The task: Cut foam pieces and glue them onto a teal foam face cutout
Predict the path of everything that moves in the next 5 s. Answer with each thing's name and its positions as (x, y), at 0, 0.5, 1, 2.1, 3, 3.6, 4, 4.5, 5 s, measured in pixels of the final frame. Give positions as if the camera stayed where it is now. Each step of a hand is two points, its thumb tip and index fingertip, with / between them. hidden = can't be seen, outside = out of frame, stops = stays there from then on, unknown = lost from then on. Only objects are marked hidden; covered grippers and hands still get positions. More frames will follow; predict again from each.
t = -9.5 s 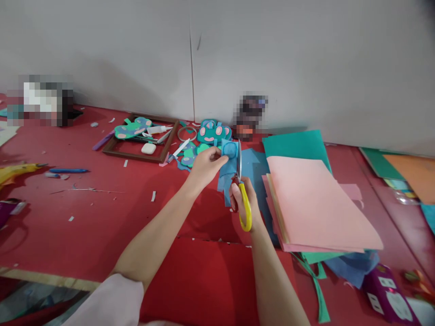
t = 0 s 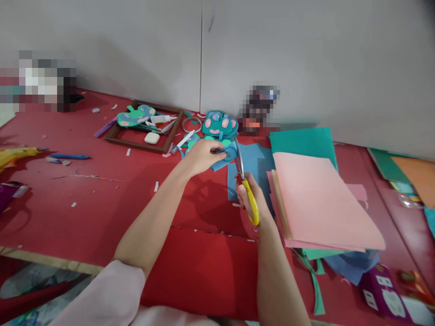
yellow and red handled scissors: hidden (244, 180) (247, 182) (254, 178) (254, 176) (247, 178) stops
blue foam piece with round cutout: (228, 155) (227, 156) (227, 158) (234, 149) (239, 144) (230, 142) (230, 141) (231, 141) (233, 144)
left hand: (226, 155)/(221, 160) (226, 155)/(218, 161) (225, 157)/(214, 161) (208, 125)/(215, 136) (251, 156)/(251, 154) (240, 145)/(238, 149) unknown

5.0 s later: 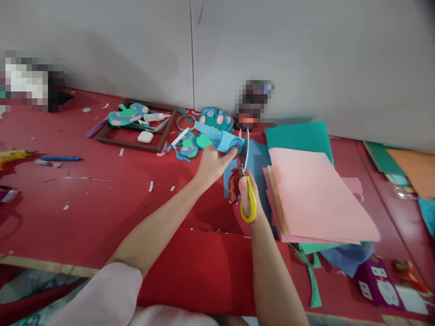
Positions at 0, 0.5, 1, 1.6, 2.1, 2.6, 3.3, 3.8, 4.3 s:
blue foam piece with round cutout: (226, 141) (226, 140) (225, 135) (225, 131) (224, 130) (224, 130) (230, 135) stops
left hand: (237, 147)/(232, 154) (236, 148)/(230, 156) (234, 145)/(231, 155) (233, 142)/(230, 147) (230, 140)/(228, 143) (229, 140)/(226, 144) (231, 147)/(228, 151) (231, 145)/(229, 149) (229, 144)/(226, 150)
right hand: (241, 177)/(234, 176) (238, 178)/(235, 177) (235, 178)/(234, 175) (234, 178)/(234, 175) (232, 179)/(233, 176) (234, 180)/(231, 176) (239, 178)/(232, 175) (235, 179)/(233, 176) (234, 180)/(232, 176)

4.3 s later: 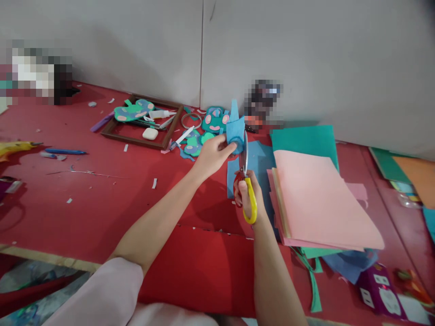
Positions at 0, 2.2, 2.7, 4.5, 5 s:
blue foam piece with round cutout: (236, 133) (240, 138) (240, 137) (243, 140) (244, 140)

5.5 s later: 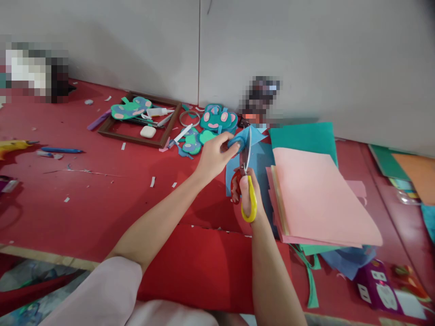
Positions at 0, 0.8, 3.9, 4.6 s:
blue foam piece with round cutout: (243, 139) (242, 139) (242, 147) (243, 148)

